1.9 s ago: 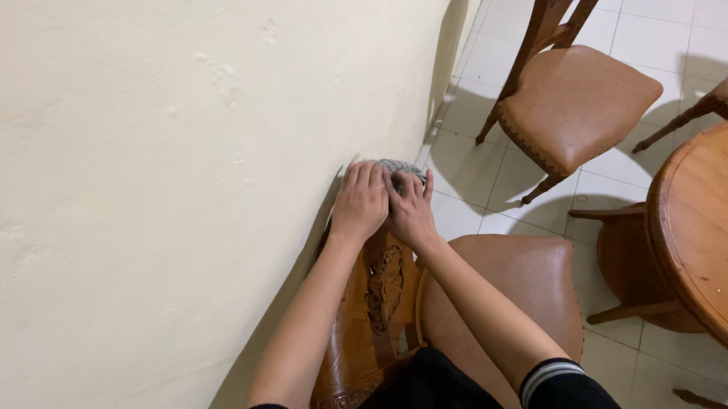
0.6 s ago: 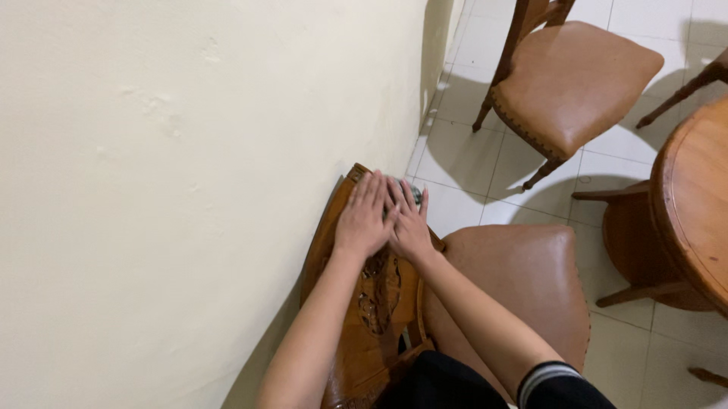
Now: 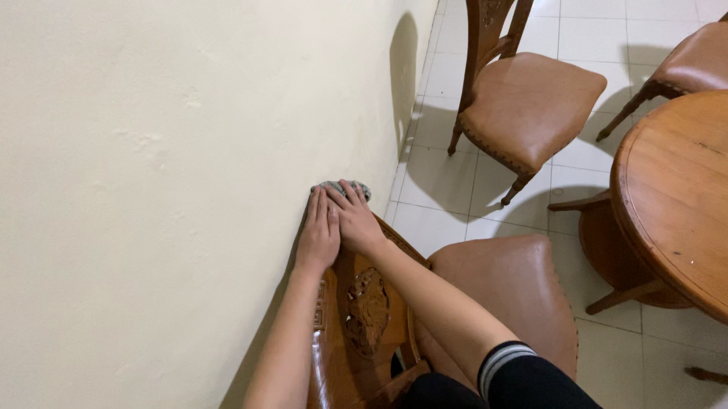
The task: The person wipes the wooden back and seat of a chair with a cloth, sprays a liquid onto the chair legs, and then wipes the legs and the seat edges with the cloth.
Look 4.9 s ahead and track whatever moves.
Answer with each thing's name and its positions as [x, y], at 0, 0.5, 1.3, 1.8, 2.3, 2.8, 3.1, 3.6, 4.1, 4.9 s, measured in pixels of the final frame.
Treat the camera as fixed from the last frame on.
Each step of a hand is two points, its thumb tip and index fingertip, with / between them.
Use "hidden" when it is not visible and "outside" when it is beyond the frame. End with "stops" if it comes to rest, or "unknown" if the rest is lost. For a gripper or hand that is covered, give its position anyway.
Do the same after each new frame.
grey and green checked cloth: [340, 195] [370, 216] [367, 222] [385, 248] [408, 262] [411, 265] [403, 254] [338, 209] [310, 276] [326, 408]
left hand: [333, 206]/[321, 188] [386, 236]/[375, 204] [382, 239]/[371, 209] [409, 271]/[394, 244] [427, 275]/[414, 254] [431, 281]/[419, 260] [426, 276]/[414, 250] [358, 224]/[330, 197] [347, 292]/[316, 271] outside
right hand: [330, 220]/[322, 192] [373, 241]/[369, 213] [347, 246]/[368, 214] [371, 272]/[381, 247] [396, 282]/[412, 261] [398, 292]/[411, 273] [387, 286]/[395, 269] [316, 244]/[323, 206] [324, 305]/[304, 278] outside

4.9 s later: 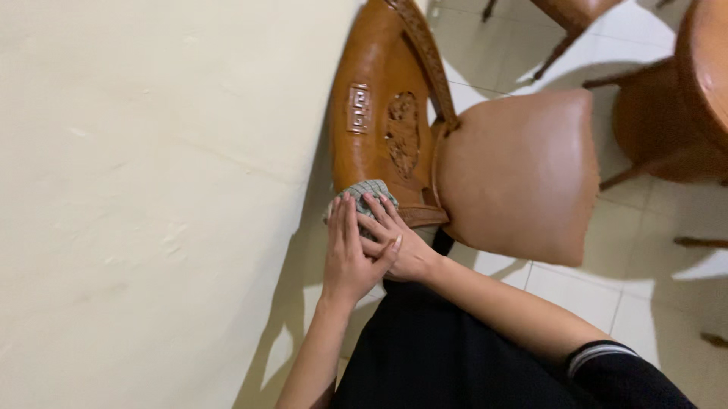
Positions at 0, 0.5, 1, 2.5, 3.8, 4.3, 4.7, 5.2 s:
grey and green checked cloth: [362, 201] [395, 213] [420, 218] [358, 233] [471, 283] [487, 303] [470, 292] [391, 257]
left hand: [398, 241]/[349, 198] [446, 244]/[416, 205] [453, 238]/[432, 215] [398, 278]/[362, 232] [454, 302]/[465, 283] [468, 304]/[484, 283] [454, 283]/[462, 271] [387, 280]/[388, 258]
right hand: [365, 256]/[346, 232] [403, 249]/[402, 216] [419, 244]/[421, 218] [356, 285]/[349, 250] [490, 321]/[517, 278] [525, 302]/[519, 279] [477, 326]/[477, 303] [380, 293]/[403, 259]

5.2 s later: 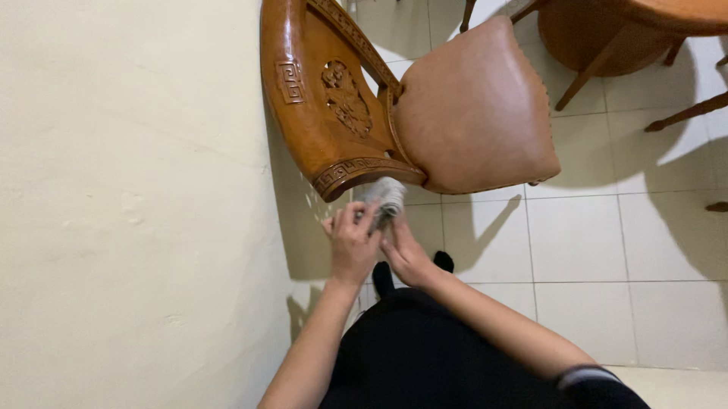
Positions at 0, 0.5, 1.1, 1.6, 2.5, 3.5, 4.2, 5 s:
grey and green checked cloth: [381, 203] [348, 188] [375, 193] [401, 195] [408, 199] [336, 190] [373, 191] [459, 186]
left hand: [384, 226]/[377, 203] [356, 226]/[352, 199] [397, 240]/[379, 198] [427, 243]/[410, 196] [430, 233]/[415, 200] [360, 237]/[334, 199] [412, 237]/[386, 191] [450, 197]/[438, 177]
right hand: [382, 241]/[393, 202] [328, 228]/[343, 192] [368, 217]/[379, 192] [403, 213]/[407, 197] [404, 220]/[403, 210] [329, 229]/[338, 190] [383, 208]/[384, 181] [488, 170]/[463, 155]

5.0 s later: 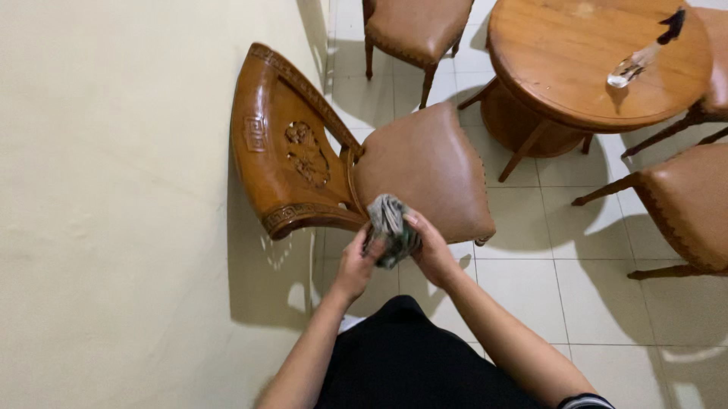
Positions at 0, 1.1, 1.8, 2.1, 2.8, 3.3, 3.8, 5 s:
grey and green checked cloth: [391, 229] [388, 193] [406, 185] [423, 189] [277, 188] [264, 176] [258, 135] [268, 81]
left hand: [381, 238]/[376, 222] [381, 191]/[383, 190] [390, 187]/[393, 190] [412, 189]/[404, 191] [271, 214]/[255, 220] [285, 188]/[255, 183] [276, 149]/[248, 134] [282, 103]/[261, 83]
right hand: [414, 217]/[397, 204] [393, 212]/[405, 157] [413, 185]/[404, 181] [431, 166]/[422, 166] [282, 157]/[271, 144] [288, 203]/[273, 181] [273, 155]/[264, 137] [275, 114]/[272, 90]

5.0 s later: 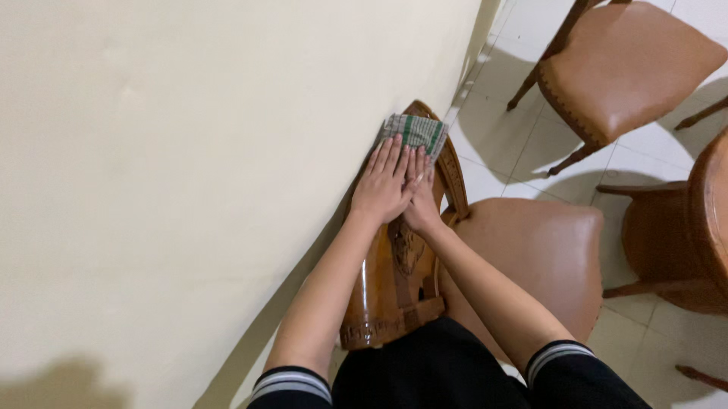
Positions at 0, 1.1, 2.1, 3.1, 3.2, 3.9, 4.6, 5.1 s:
grey and green checked cloth: [412, 142] [379, 300] [421, 175] [401, 246] [401, 252] [407, 244] [423, 207] [408, 244]
left hand: [416, 180]/[404, 143] [395, 352]/[383, 314] [430, 235]/[415, 175] [424, 313]/[401, 254] [427, 320]/[403, 261] [433, 302]/[408, 251] [436, 254]/[423, 207] [425, 303]/[407, 251]
right hand: [400, 179]/[410, 149] [394, 349]/[391, 314] [390, 211]/[411, 179] [386, 297]/[396, 258] [390, 303]/[398, 264] [391, 287]/[398, 257] [401, 236]/[416, 209] [388, 287]/[401, 254]

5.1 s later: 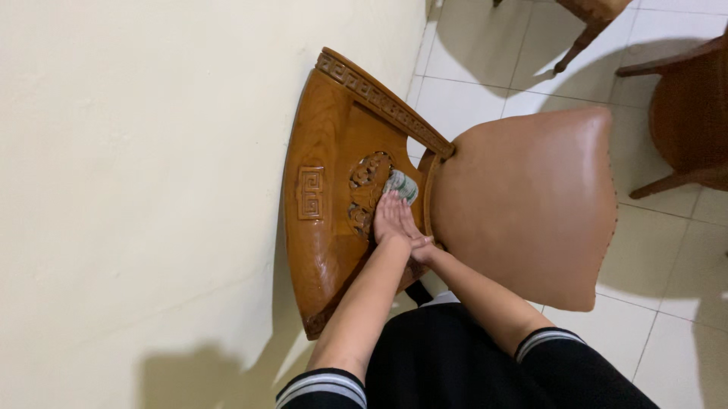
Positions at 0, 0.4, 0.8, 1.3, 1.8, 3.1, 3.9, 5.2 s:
grey and green checked cloth: [399, 191] [397, 222] [406, 216] [419, 195] [424, 189] [404, 221] [420, 193] [377, 112]
left hand: [427, 247]/[399, 199] [437, 275]/[401, 231] [444, 266]/[408, 222] [434, 245]/[418, 200] [440, 238]/[427, 196] [433, 262]/[414, 234] [425, 212]/[402, 200] [364, 90]/[331, 74]
right hand: [389, 238]/[397, 203] [395, 269]/[398, 233] [398, 258]/[405, 225] [402, 232]/[414, 203] [409, 223]/[421, 197] [402, 243]/[398, 229] [416, 221]/[415, 209] [391, 110]/[388, 104]

